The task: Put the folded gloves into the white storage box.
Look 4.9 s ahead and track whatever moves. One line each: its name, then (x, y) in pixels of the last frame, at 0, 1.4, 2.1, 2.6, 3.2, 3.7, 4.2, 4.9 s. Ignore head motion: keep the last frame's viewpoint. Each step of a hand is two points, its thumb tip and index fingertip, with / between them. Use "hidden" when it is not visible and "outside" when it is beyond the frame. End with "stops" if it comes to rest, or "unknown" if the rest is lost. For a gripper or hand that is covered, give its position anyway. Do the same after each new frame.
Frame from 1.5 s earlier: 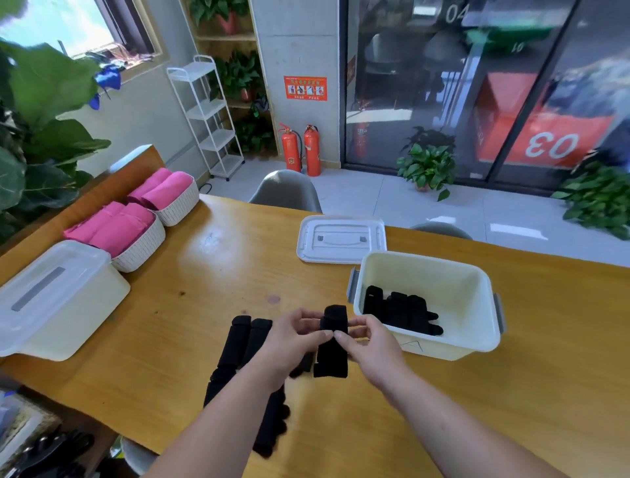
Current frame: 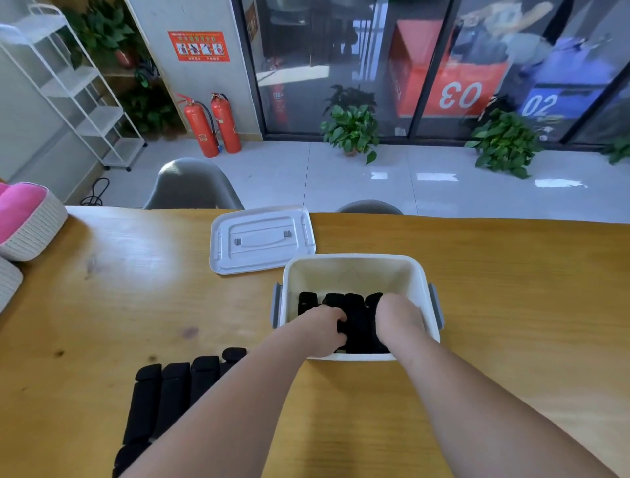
folded black gloves: outside outside outside outside (204, 446) (301, 329) (378, 298) (373, 309)
left hand: (342, 333)/(344, 314) (315, 318)/(322, 317) (167, 414)/(177, 391) outside/(181, 458) (217, 421)/(213, 403) (308, 319)/(298, 305) (337, 305)/(336, 293) (337, 315)/(344, 305)
right hand: (396, 327)/(388, 322) (375, 321)/(360, 318) (200, 406)/(200, 384) (199, 474)/(211, 452) (231, 426)/(230, 407) (316, 319)/(318, 303) (384, 290)/(386, 279) (382, 294)/(386, 283)

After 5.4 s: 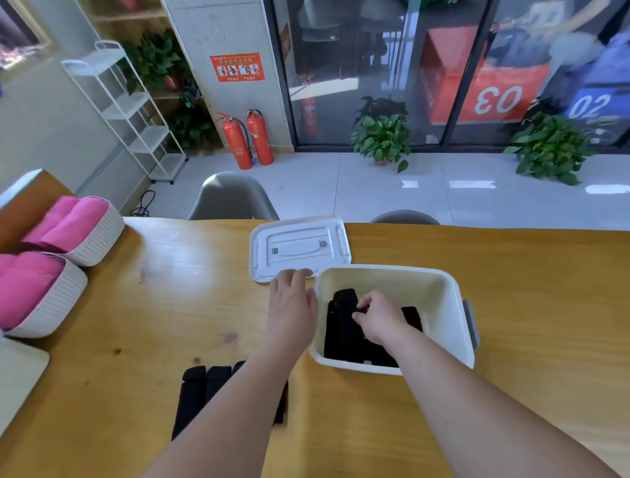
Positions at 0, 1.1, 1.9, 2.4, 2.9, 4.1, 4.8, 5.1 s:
folded black gloves: (348, 319) hidden (333, 325) stops
folded black gloves: hidden hidden outside outside (249, 396) (364, 321) (358, 325) (358, 325)
left hand: (307, 290)/(309, 274) (246, 354)/(245, 340) outside outside (245, 391)/(237, 381) (328, 316)/(324, 304) (321, 322)/(318, 308) (281, 345)/(275, 330)
right hand: (353, 312)/(360, 306) (305, 309)/(299, 300) outside/(209, 470) outside/(229, 468) (253, 391)/(263, 371) (368, 317)/(377, 310) (358, 328)/(359, 319) (331, 309)/(333, 303)

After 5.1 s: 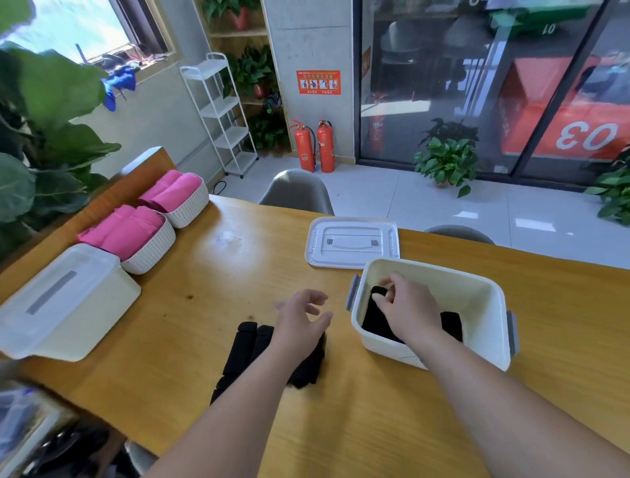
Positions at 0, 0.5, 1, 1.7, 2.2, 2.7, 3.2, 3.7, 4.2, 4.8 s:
folded black gloves: (312, 363) (312, 363) (309, 357) (305, 323) (350, 287) (438, 311) (426, 322) stops
left hand: (330, 310)/(327, 297) (294, 359)/(289, 337) (286, 364)/(293, 338) (294, 323)/(294, 314) (341, 286)/(344, 279) (373, 286)/(376, 277) (383, 294)/(385, 286) (382, 298)/(386, 289) (361, 298)/(358, 281) (271, 347)/(263, 325)
right hand: (378, 292)/(381, 286) (313, 356)/(324, 337) (308, 358)/(324, 349) (304, 328)/(312, 319) (356, 291)/(358, 283) (440, 303)/(443, 307) (435, 322)/(441, 331) (419, 335)/(422, 325) (403, 293)/(399, 284) (292, 332)/(302, 314)

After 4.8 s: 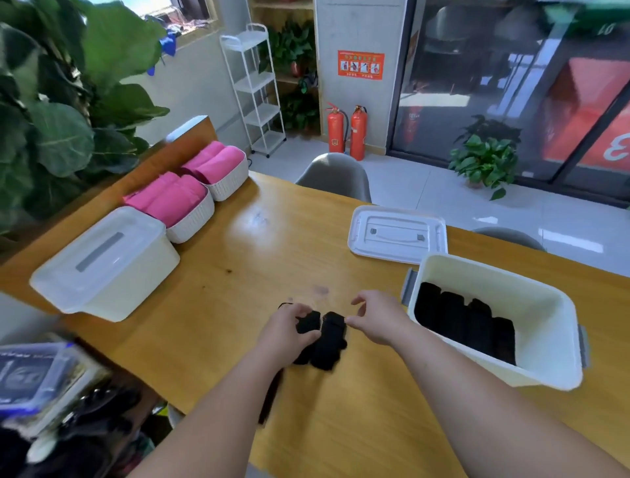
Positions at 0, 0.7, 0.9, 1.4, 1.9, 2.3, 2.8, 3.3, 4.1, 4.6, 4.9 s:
folded black gloves: (329, 341) (328, 341) (328, 340) (349, 304) (436, 291) (527, 320) (505, 335) (500, 337) (510, 333) stops
left hand: (320, 330)/(310, 308) (319, 360)/(317, 331) (321, 350)/(318, 331) (346, 308)/(336, 301) (433, 294)/(420, 283) (477, 307)/(475, 295) (467, 322)/(469, 306) (463, 330)/(464, 311) (430, 288)/(423, 270) (308, 316)/(301, 300) (290, 334)/(287, 316)
right hand: (344, 318)/(352, 302) (331, 345)/(340, 340) (332, 345)/(338, 339) (358, 303)/(365, 294) (451, 293)/(454, 279) (550, 322)/(546, 315) (536, 348)/(516, 332) (524, 350)/(509, 336) (439, 293)/(439, 276) (333, 315)/(335, 294) (317, 336)/(320, 315)

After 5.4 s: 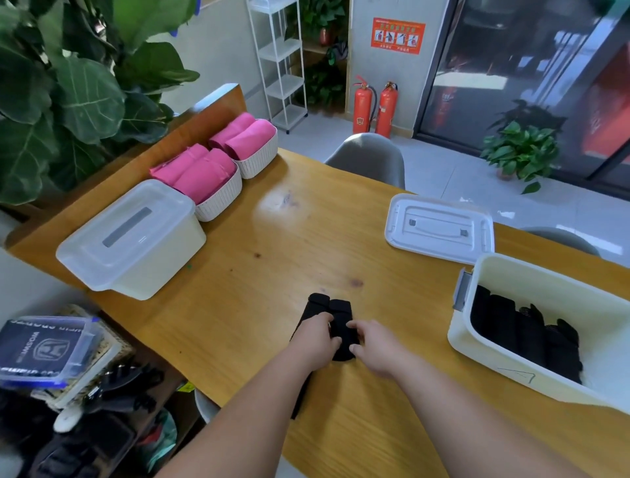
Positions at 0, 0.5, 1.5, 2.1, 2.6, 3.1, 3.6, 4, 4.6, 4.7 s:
folded black gloves: (341, 330) (358, 335) (509, 286) (511, 315) (480, 311) stops
folded black gloves: (313, 310) (313, 310) (313, 310) (313, 310) (313, 310) (313, 310) (313, 310) (313, 310) (323, 321) (330, 313)
left hand: (338, 335)/(328, 314) (358, 335)/(346, 321) (498, 288)/(492, 271) (472, 291)/(476, 275) (469, 293)/(469, 282) (448, 284)/(441, 270) (340, 304)/(335, 292) (306, 319)/(295, 303) (322, 326)/(314, 317) (332, 318)/(322, 308)
right hand: (352, 345)/(349, 323) (368, 348)/(365, 333) (518, 286)/(526, 280) (516, 309)/(522, 306) (483, 311)/(487, 303) (494, 287)/(499, 281) (394, 299)/(396, 288) (349, 332)/(345, 316) (349, 328)/(349, 313) (354, 322)/(355, 305)

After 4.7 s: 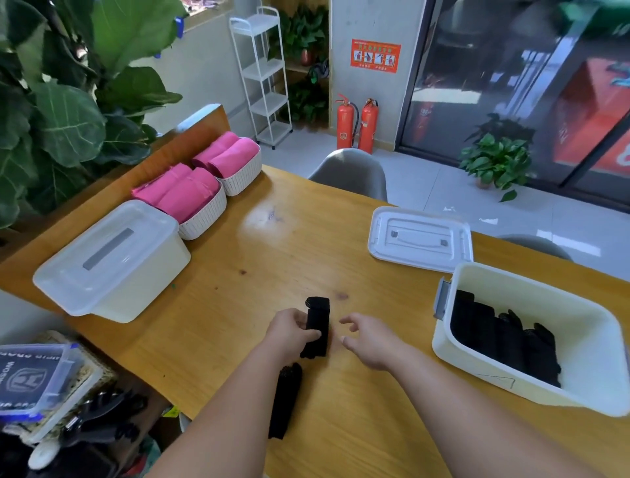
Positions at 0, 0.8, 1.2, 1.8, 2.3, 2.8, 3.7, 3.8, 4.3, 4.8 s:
folded black gloves: (316, 327) (499, 306) (532, 337) (487, 328) stops
folded black gloves: (285, 400) hidden hidden hidden hidden hidden (283, 397) (284, 398) (309, 366) (407, 317)
left hand: (318, 332)/(309, 323) (475, 297)/(464, 288) (465, 303)/(461, 284) (455, 302)/(446, 283) (452, 303)/(444, 286) (386, 306)/(377, 289) (276, 392)/(262, 375) (279, 396)/(264, 380) (304, 369)/(298, 356) (401, 323)/(395, 307)
right hand: (340, 336)/(340, 318) (504, 297)/(506, 281) (530, 326)/(535, 319) (489, 324)/(501, 311) (489, 332)/(493, 316) (468, 295)/(470, 286) (311, 400)/(306, 380) (310, 403)/(300, 380) (322, 366)/(318, 357) (420, 316)/(425, 309)

